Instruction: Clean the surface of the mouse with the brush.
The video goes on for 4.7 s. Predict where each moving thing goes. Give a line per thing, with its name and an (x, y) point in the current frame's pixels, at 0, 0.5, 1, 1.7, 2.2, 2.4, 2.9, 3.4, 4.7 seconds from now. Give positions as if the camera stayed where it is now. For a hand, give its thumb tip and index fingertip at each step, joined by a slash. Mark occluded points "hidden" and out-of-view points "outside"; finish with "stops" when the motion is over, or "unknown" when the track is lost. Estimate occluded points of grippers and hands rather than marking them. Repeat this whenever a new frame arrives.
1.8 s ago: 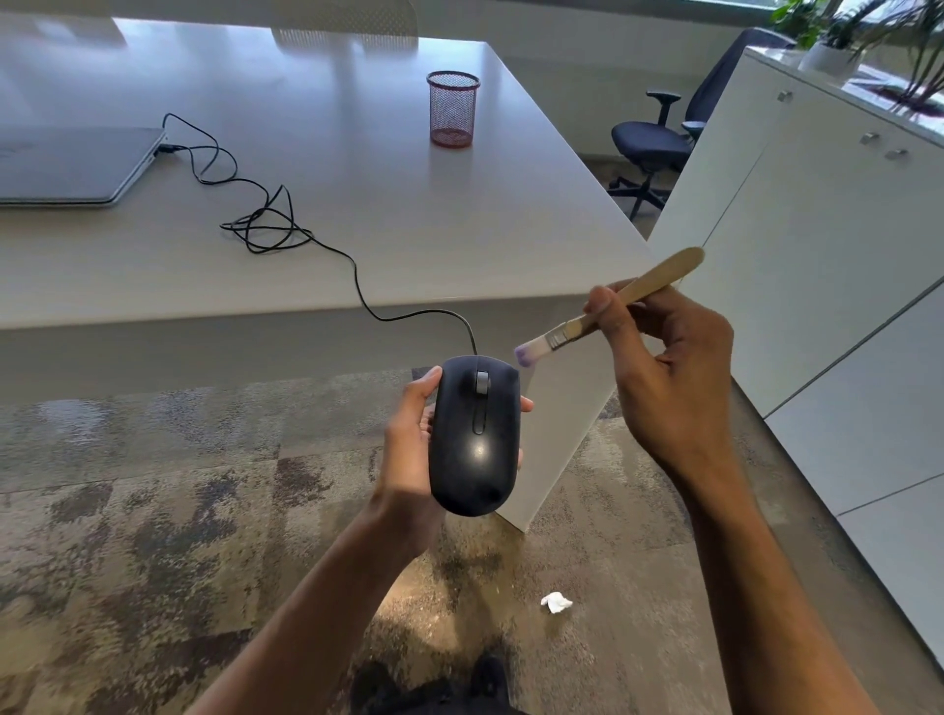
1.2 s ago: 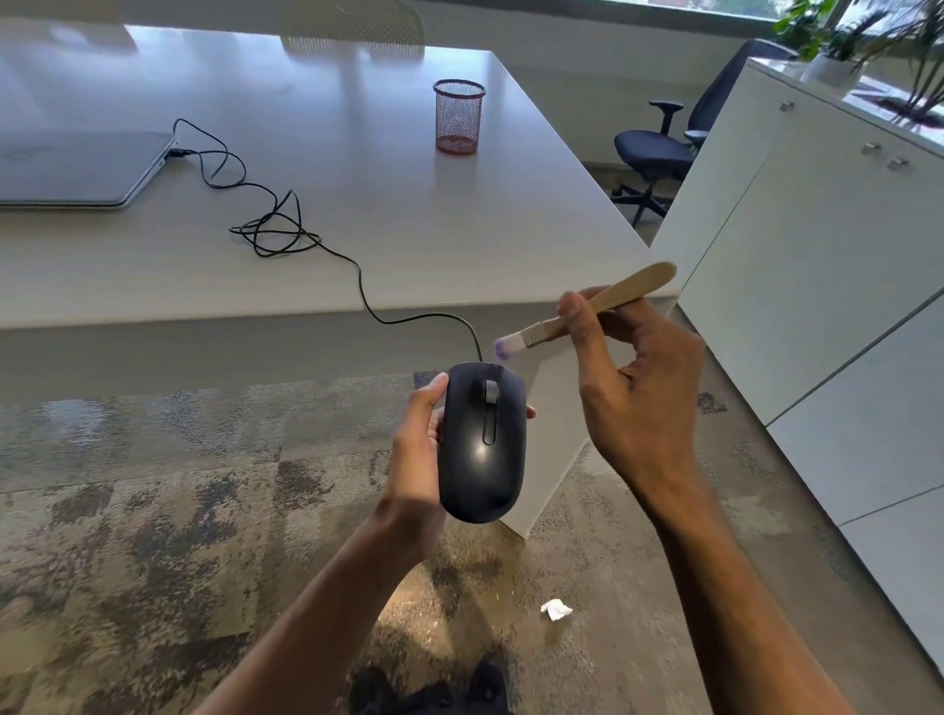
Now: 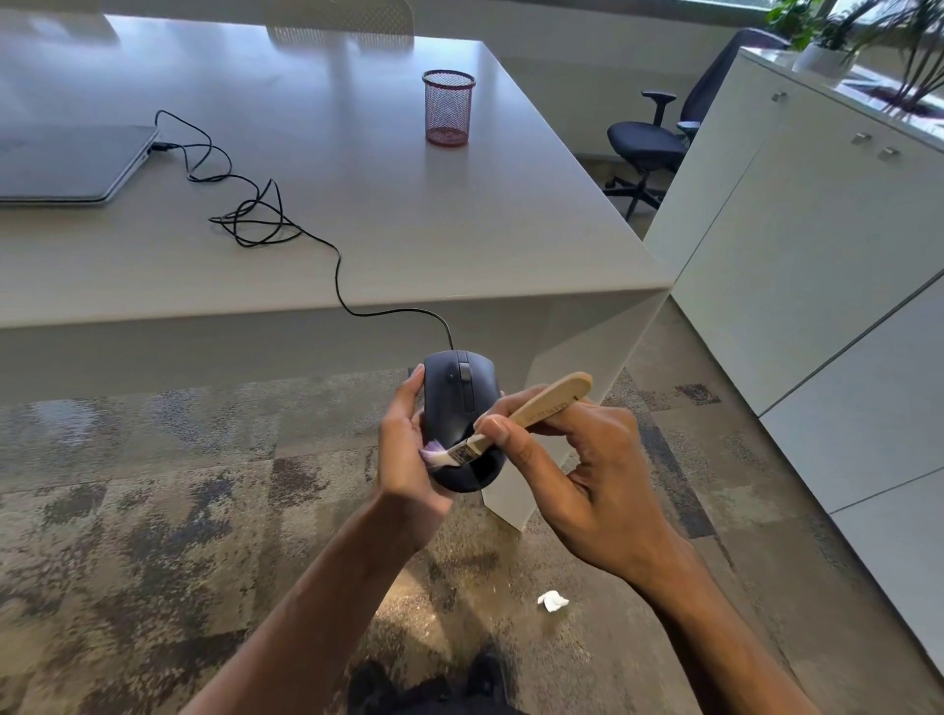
black wired computer mouse: (462, 417) (458, 416) (460, 418) (478, 430) (482, 432) (480, 435) (486, 438) (491, 442) (492, 443)
small wooden-handled brush: (509, 422) (555, 419) (549, 438) (599, 344) (624, 310) (613, 328) (606, 316) (609, 321) (552, 313)
left hand: (424, 365)/(479, 379) (427, 358)/(492, 381) (429, 360)/(499, 383) (450, 363)/(520, 395) (453, 362)/(526, 395) (451, 366)/(522, 399) (454, 370)/(525, 397) (453, 376)/(521, 397) (452, 380)/(507, 389)
right hand: (498, 417)/(484, 422) (552, 403)/(533, 413) (541, 427)/(522, 433) (591, 323)/(564, 342) (613, 286)/(601, 290) (609, 299)/(593, 293) (602, 287)/(587, 287) (609, 290)/(593, 287) (531, 300)/(528, 264)

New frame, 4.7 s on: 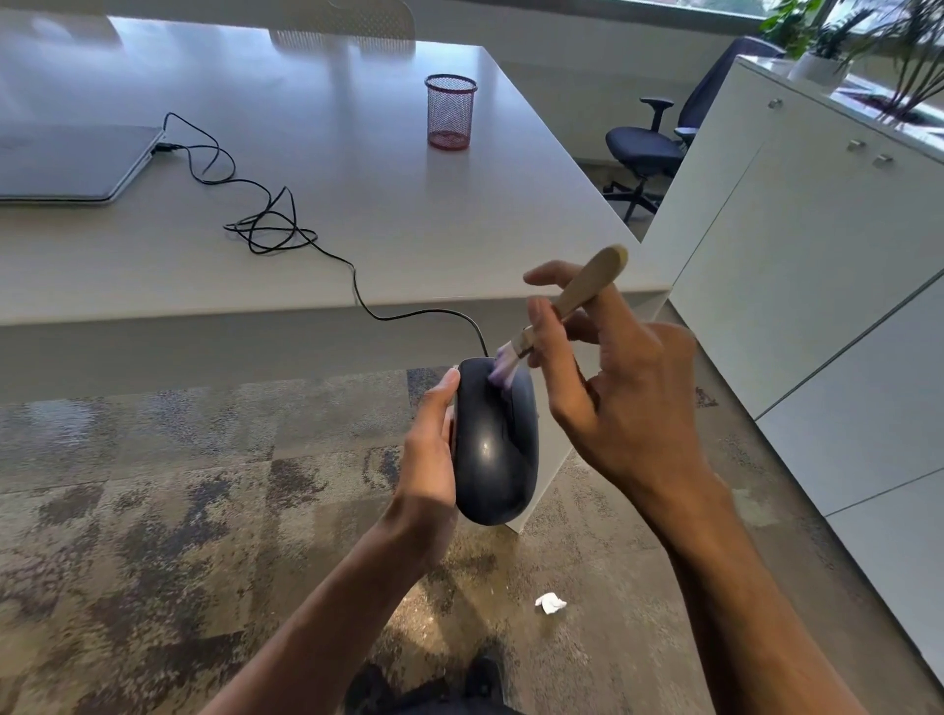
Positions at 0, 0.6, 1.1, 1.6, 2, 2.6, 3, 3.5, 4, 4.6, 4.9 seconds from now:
black wired computer mouse: (496, 441) (488, 434) (478, 433) (484, 438) (483, 443) (481, 442) (466, 447) (430, 437) (404, 426) (377, 418) (405, 392)
small wooden-handled brush: (558, 313) (587, 310) (592, 326) (613, 292) (589, 294) (584, 288) (552, 300) (505, 298) (421, 381) (488, 358) (523, 281)
left hand: (457, 378)/(510, 389) (451, 368)/(513, 387) (452, 368)/(515, 396) (458, 369)/(526, 400) (458, 372)/(524, 401) (452, 371)/(519, 397) (432, 376)/(501, 398) (400, 368)/(468, 391) (371, 361)/(435, 386) (354, 350)/(426, 383) (376, 327)/(452, 363)
right hand: (537, 300)/(534, 265) (568, 302)/(551, 290) (570, 322)/(552, 330) (587, 285)/(560, 300) (580, 277)/(552, 298) (574, 269)/(545, 294) (538, 286)/(508, 308) (489, 280)/(476, 295) (403, 374)/(393, 388) (481, 333)/(454, 358) (526, 257)/(494, 273)

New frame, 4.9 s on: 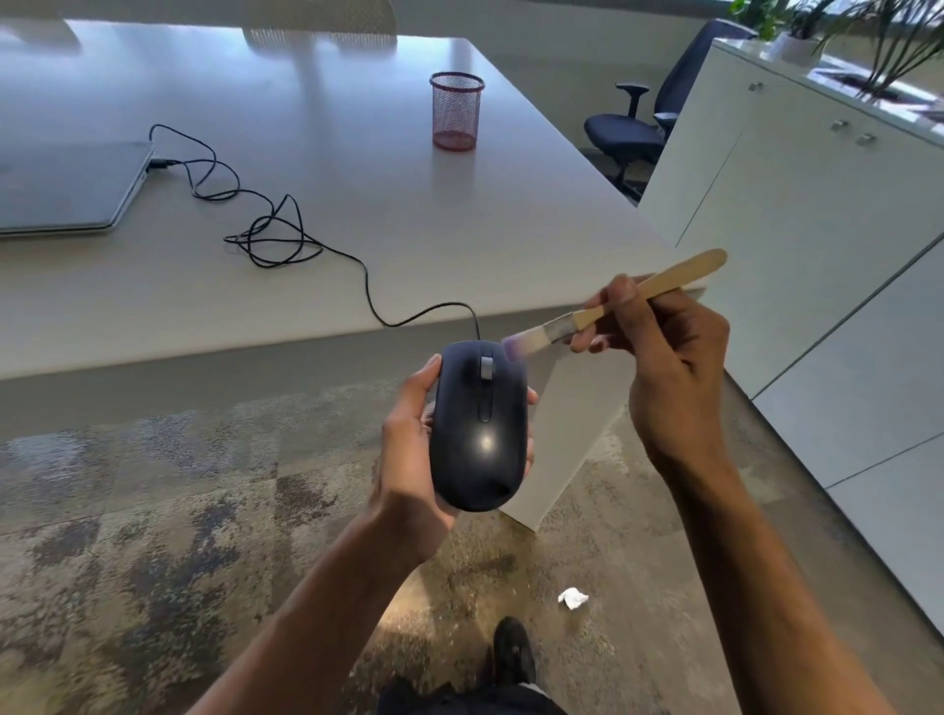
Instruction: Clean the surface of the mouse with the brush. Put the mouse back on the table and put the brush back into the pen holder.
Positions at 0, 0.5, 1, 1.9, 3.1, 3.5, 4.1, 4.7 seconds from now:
black wired computer mouse: (479, 425) (522, 384) (560, 351) (529, 250) (445, 192) (443, 200) stops
small wooden-handled brush: (615, 304) (621, 249) (643, 240) (658, 184) (526, 99) (513, 98) (503, 37) (466, 97)
left hand: (448, 359)/(521, 389) (496, 319)/(554, 345) (533, 299)/(586, 323) (524, 207)/(531, 222) (452, 162)/(449, 173) (452, 165)/(439, 176) (415, 185)/(415, 191) (413, 196)/(414, 184)
right hand: (616, 278)/(582, 296) (621, 227)/(590, 246) (645, 219)/(618, 241) (653, 161)/(639, 178) (525, 79)/(514, 91) (507, 85)/(505, 93) (493, 32)/(502, 38) (460, 55)/(490, 55)

